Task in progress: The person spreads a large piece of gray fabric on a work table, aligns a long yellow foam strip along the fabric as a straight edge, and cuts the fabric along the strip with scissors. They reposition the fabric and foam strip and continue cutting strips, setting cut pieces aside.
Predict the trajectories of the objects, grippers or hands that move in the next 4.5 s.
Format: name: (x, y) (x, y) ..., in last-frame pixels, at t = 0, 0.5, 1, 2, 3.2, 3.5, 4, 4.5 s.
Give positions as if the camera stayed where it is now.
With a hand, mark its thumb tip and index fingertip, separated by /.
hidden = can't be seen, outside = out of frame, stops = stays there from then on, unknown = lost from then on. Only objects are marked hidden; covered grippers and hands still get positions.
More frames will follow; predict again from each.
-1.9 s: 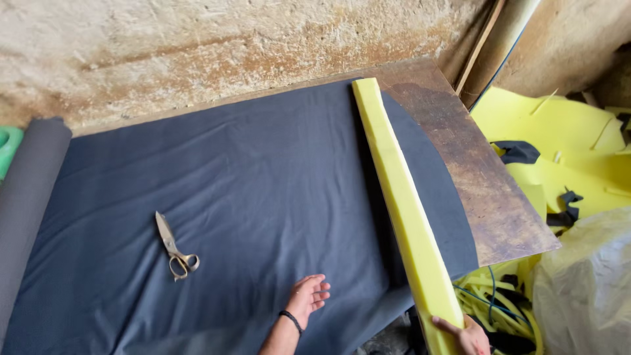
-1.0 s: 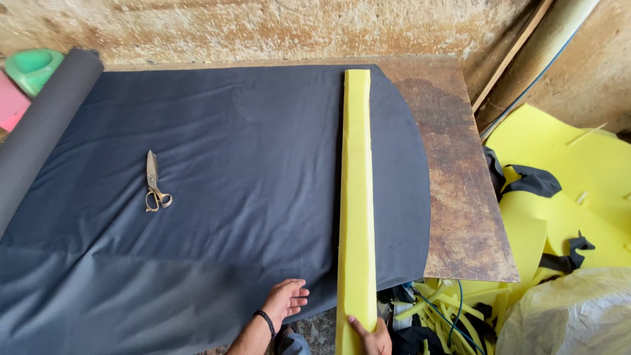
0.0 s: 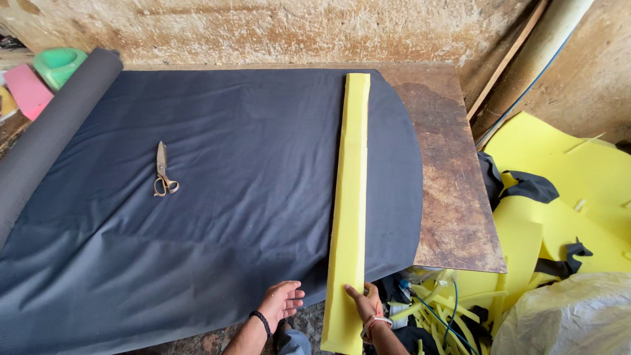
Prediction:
long yellow foam strip with wooden backing: (351, 197) (350, 198) (346, 203) (329, 187) stops
large metal scissors: (162, 172) (162, 172) (162, 172) (172, 183) (290, 295) (291, 309) (295, 313) (300, 302)
left hand: (296, 283)/(298, 285) (291, 292)/(293, 294) (279, 299)/(282, 300) (165, 180)/(147, 173) (294, 350)/(298, 342) outside outside outside
right hand: (345, 284)/(363, 284) (347, 279)/(343, 283) (357, 277)/(359, 291) (241, 261)/(248, 228) (418, 256)/(388, 248) (421, 263)/(397, 254) (419, 232)/(400, 226) (365, 289)/(351, 285)

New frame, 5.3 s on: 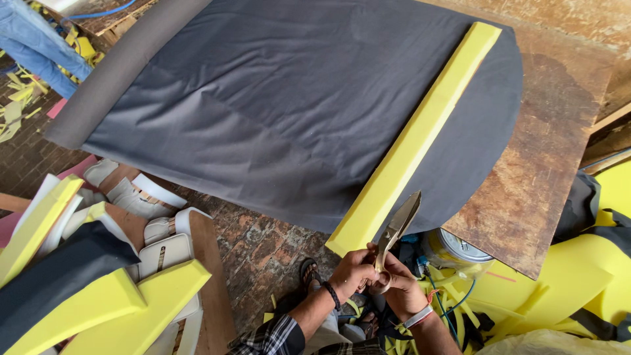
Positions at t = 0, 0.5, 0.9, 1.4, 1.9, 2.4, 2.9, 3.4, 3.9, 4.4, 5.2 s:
large metal scissors: (388, 240) (381, 253) (390, 279) (360, 255) (316, 248) (324, 256) (342, 262) (401, 290) (398, 258) (396, 250) (390, 250)
left hand: (374, 272)/(378, 270) (381, 291)/(384, 283) (393, 333)/(397, 322) (365, 300)/(368, 292) (320, 285)/(329, 270) (265, 263)/(277, 253) (267, 263)/(277, 255) (303, 279)/(309, 272) (296, 251)/(297, 239) (305, 212)/(318, 207) (282, 228)/(298, 222)
right hand: (382, 273)/(370, 248) (378, 277)/(368, 270) (386, 313)/(379, 298) (363, 286)/(360, 274) (321, 272)/(318, 269) (321, 275)/(323, 280) (334, 285)/(339, 286) (394, 317)/(415, 320) (393, 281)/(418, 273) (382, 270)/(412, 268) (374, 269)/(404, 264)

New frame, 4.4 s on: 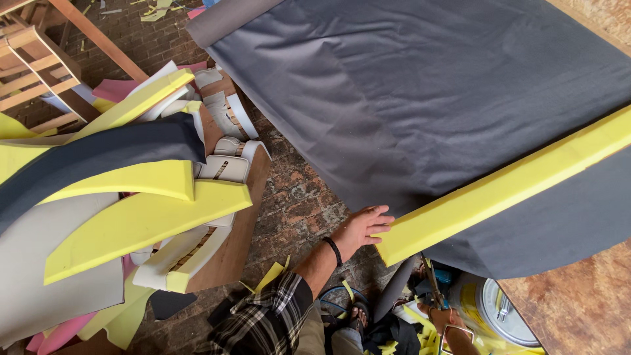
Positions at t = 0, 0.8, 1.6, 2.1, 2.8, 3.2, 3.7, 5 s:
long yellow foam strip with wooden backing: (542, 171) (542, 171) (542, 171) (542, 171) (542, 171) (542, 171) (542, 171) (511, 211)
large metal scissors: (435, 289) (433, 287) (447, 300) (479, 268) (446, 251) (443, 256) (459, 248) (505, 256)
left hand: (375, 207)/(386, 208) (346, 210)/(360, 211) (330, 198)/(349, 199) (331, 205)/(353, 207) (317, 212)/(340, 213) (317, 214)/(340, 215) (277, 204)/(307, 198) (398, 276)/(398, 245)
right hand: (412, 299)/(441, 315) (403, 292)/(435, 306) (418, 299)/(433, 304) (450, 274)/(451, 279) (425, 260)/(426, 264) (424, 267)/(425, 271) (461, 266)/(433, 259) (523, 227)/(491, 222)

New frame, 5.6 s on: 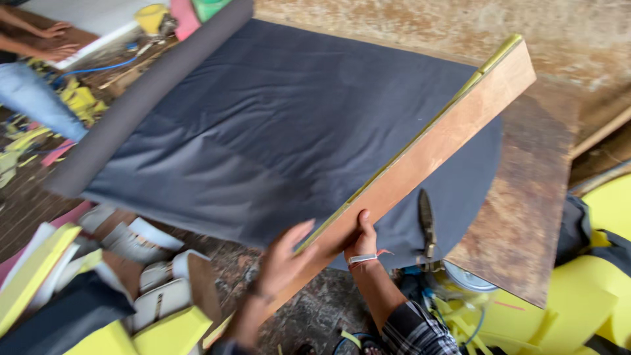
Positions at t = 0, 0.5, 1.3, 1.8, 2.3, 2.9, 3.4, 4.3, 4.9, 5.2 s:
long yellow foam strip with wooden backing: (394, 183) (337, 190) (292, 209) (304, 206) (332, 170) (344, 154) (363, 138) (368, 166) (365, 163) (376, 166)
left hand: (312, 248)/(308, 224) (320, 163)/(311, 147) (143, 253)/(178, 238) (204, 242)/(210, 234) (241, 211)/(238, 206) (253, 228)/(244, 210) (278, 243)/(285, 224) (322, 204)/(310, 194) (311, 220)/(303, 235) (317, 238)/(312, 246)
right hand: (368, 211)/(356, 202) (293, 242)/(288, 235) (256, 229)/(260, 219) (279, 207)/(275, 203) (324, 156)/(313, 156) (346, 135)/(334, 138) (364, 139)/(347, 141) (358, 174)/(366, 160) (370, 190)/(379, 187) (371, 231)/(388, 215)

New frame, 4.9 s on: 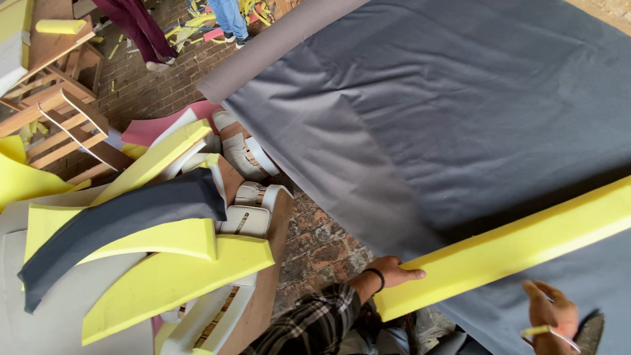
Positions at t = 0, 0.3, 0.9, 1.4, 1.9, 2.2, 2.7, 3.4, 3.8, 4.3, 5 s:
long yellow foam strip with wooden backing: (537, 240) (552, 252) (557, 282) (559, 285) (572, 287) (574, 289) (580, 297) (558, 300) stops
large metal scissors: (590, 337) (590, 337) outside outside outside outside outside outside outside outside outside
large gray fabric sheet: (444, 113) (444, 113) (444, 113) (444, 113) (444, 113) (444, 113) (444, 113) (444, 113) (400, 206) (385, 218) (390, 212)
left hand: (424, 276)/(401, 275) (418, 296)/(405, 291) (430, 353)/(411, 329) outside/(438, 341) outside/(438, 340) outside/(450, 336) outside/(436, 341) (390, 345)/(386, 347) outside outside outside
right hand: (524, 279)/(537, 279) (493, 332)/(530, 326) outside outside outside outside outside outside outside outside outside

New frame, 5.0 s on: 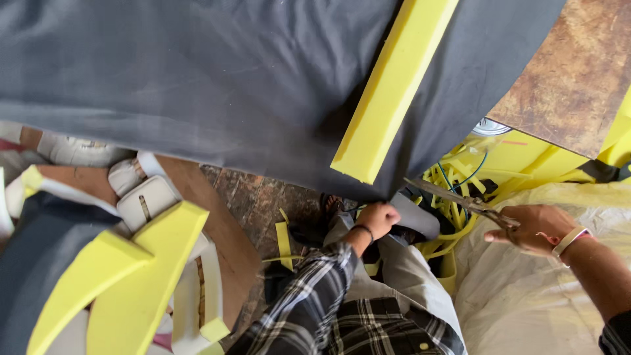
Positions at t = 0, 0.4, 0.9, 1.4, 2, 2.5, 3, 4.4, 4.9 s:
large metal scissors: (469, 204) (422, 209) (406, 205) (376, 199) (342, 202) (323, 203) (313, 210) (329, 114) (337, 112)
large gray fabric sheet: (237, 54) (274, 93) (270, 106) (247, 106) (210, 66) (195, 49) outside outside outside
left hand: (397, 212)/(397, 212) (383, 204)/(386, 204) (380, 216)/(383, 218) (370, 236)/(371, 238) (339, 221)/(331, 216) (307, 183)/(305, 180) (297, 203)/(296, 199) (288, 142)/(291, 142) (328, 24)/outside
right hand: (488, 238)/(507, 233) (432, 235)/(439, 224) (413, 229)/(422, 218) (383, 223)/(399, 215) (342, 231)/(352, 234) (317, 232)/(323, 241) (292, 229)/(293, 234) (302, 125)/(305, 143) (307, 121)/(310, 140)

